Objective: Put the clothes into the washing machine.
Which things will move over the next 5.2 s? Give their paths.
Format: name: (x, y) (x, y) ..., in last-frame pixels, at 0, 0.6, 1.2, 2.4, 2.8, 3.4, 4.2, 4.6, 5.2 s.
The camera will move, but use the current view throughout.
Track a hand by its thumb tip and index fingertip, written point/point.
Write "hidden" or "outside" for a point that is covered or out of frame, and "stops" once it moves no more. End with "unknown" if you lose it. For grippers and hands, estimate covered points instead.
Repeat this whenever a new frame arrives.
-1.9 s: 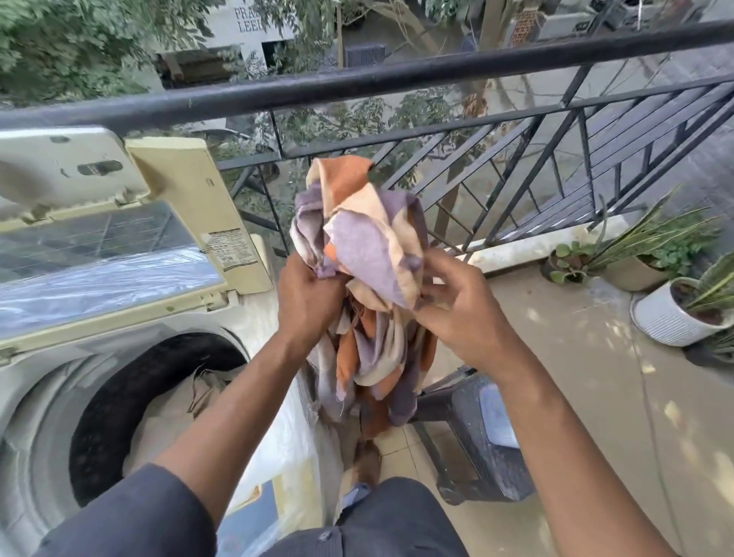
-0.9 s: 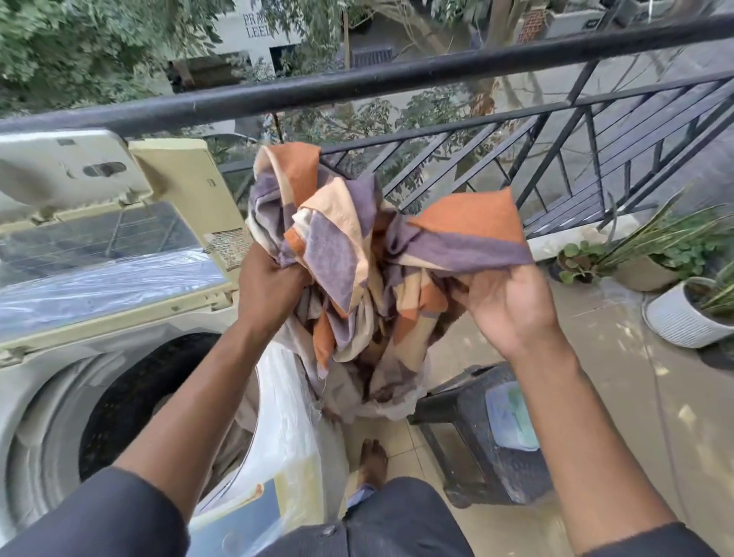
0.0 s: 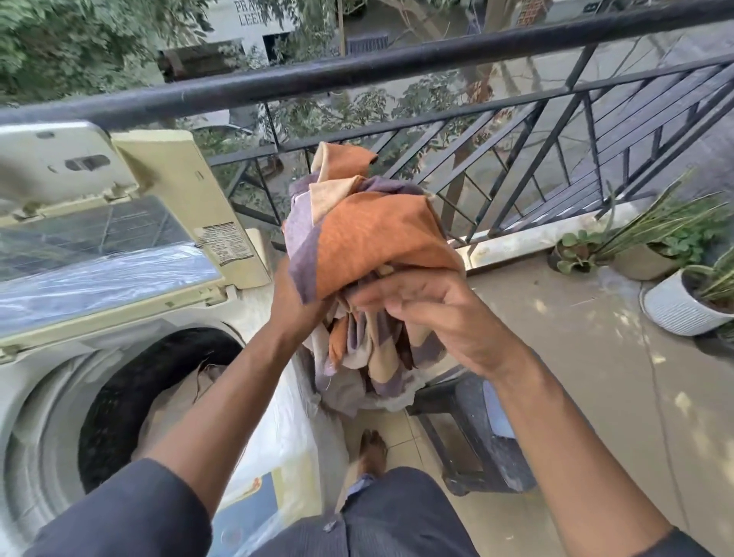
orange, purple and beige patterned sheet: (367, 258) (345, 244) (367, 257) (352, 214) (351, 238) (334, 234) (337, 251) (342, 263) (341, 252)
left hand: (328, 278)/(326, 281) (306, 246)/(300, 249) (296, 253)/(287, 245) (324, 188)/(292, 175) (320, 219)/(295, 214) (297, 211)/(262, 198) (303, 226)/(266, 211) (371, 279)/(332, 213) (318, 239)/(297, 218)
right hand: (384, 306)/(364, 301) (424, 337)/(430, 336) (469, 183)/(443, 183) (389, 337)/(411, 348) (434, 287)/(438, 288) (443, 198)/(427, 243) (463, 231)/(464, 250) (371, 206)/(363, 233) (422, 352)/(435, 310)

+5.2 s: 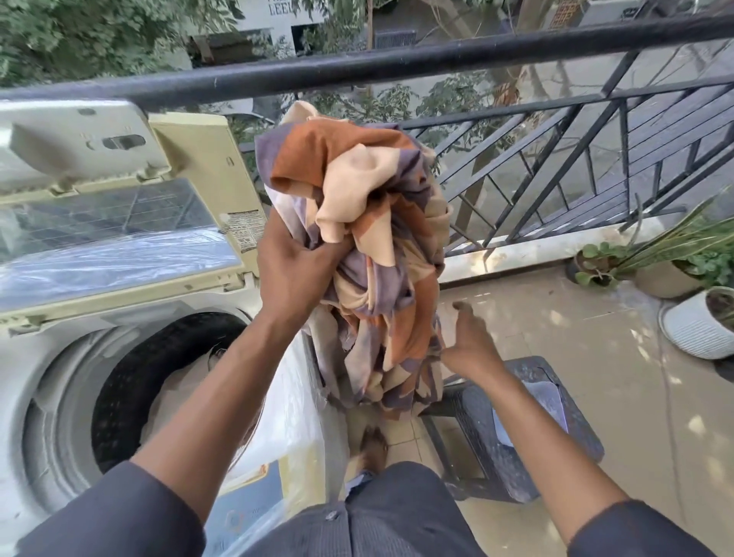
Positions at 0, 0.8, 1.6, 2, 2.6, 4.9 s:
orange, purple and beige patterned sheet: (365, 247) (386, 265) (380, 240) (389, 244) (395, 243) (411, 226)
left hand: (344, 232)/(323, 210) (348, 241)/(312, 219) (397, 265)/(367, 230) (371, 212)/(339, 178) (362, 221)/(328, 186) (369, 209)/(348, 193)
right hand: (435, 354)/(451, 312) (498, 265)/(479, 280) (400, 251)/(362, 246) (461, 341)/(473, 292) (484, 311)/(481, 296) (456, 339)/(449, 334)

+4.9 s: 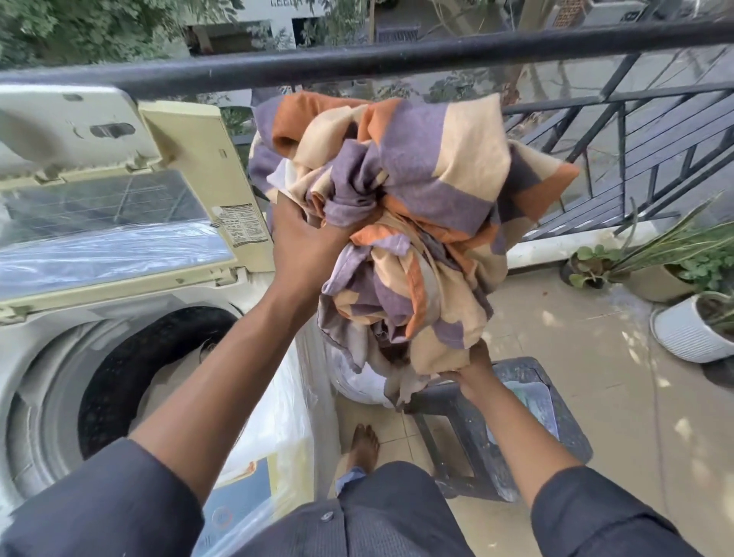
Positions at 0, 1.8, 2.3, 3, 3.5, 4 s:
orange, purple and beige patterned sheet: (407, 224) hidden hidden (143, 402) (169, 395) (195, 390)

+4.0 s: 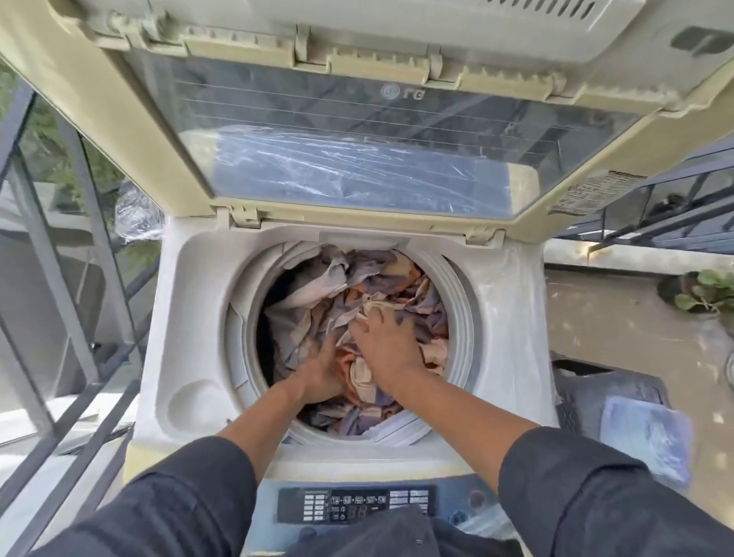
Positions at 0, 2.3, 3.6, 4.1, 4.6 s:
orange, purple and beige patterned sheet: (361, 333) (364, 332) (385, 371) stops
white garment: hidden hidden (602, 350) (525, 326) (523, 322)
left hand: (351, 380)/(337, 333) (337, 409)/(331, 402) (592, 345)/(600, 348) (498, 356)/(488, 353) (493, 350)/(484, 348)
right hand: (383, 355)/(363, 325) (400, 382)/(401, 382) (582, 372)/(568, 363) (522, 365)/(521, 356) (514, 353)/(516, 354)

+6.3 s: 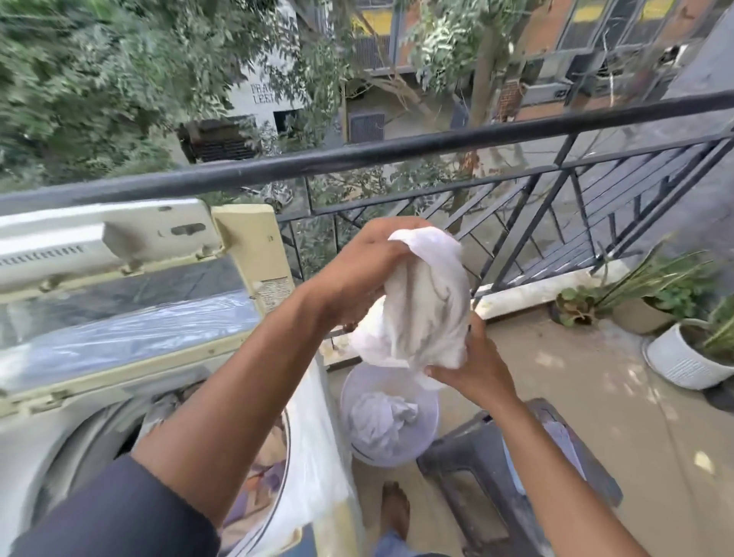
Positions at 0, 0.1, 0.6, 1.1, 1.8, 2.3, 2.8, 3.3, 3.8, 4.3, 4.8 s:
white garment: (415, 304) (428, 296) (361, 331) (253, 375) (148, 472) (196, 498) (185, 528) (226, 503) stops
left hand: (416, 256)/(443, 254) (422, 250)/(448, 244) (268, 306)/(295, 299) (187, 398)/(203, 390) (128, 466)/(136, 444) (210, 544)/(219, 542) (195, 516)/(209, 518) (234, 437)/(248, 433) (379, 365)/(388, 365) (392, 415)/(390, 419) (375, 429)/(376, 431)
right hand: (420, 369)/(462, 312) (407, 368)/(442, 326) (413, 310)/(394, 305) (299, 341)/(264, 346) (226, 444)/(216, 418) (217, 529)/(221, 522) (220, 500)/(232, 504) (272, 420)/(264, 421) (413, 381)/(406, 381) (407, 415)/(405, 418) (389, 420)/(390, 422)

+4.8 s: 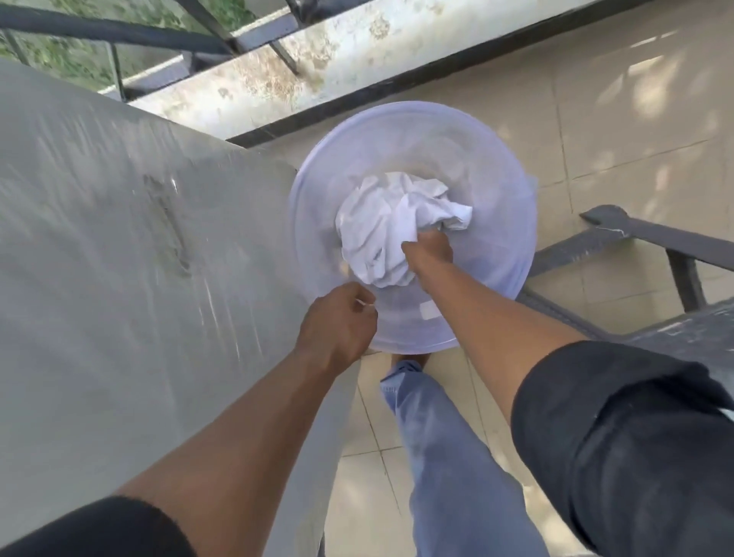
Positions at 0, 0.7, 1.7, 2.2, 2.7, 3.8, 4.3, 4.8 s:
white garment: (396, 227) (438, 255) hidden hidden hidden outside outside outside
left hand: (364, 306)/(370, 301) (385, 370)/(316, 269) unknown
right hand: (407, 247)/(410, 247) (504, 332)/(481, 344) unknown

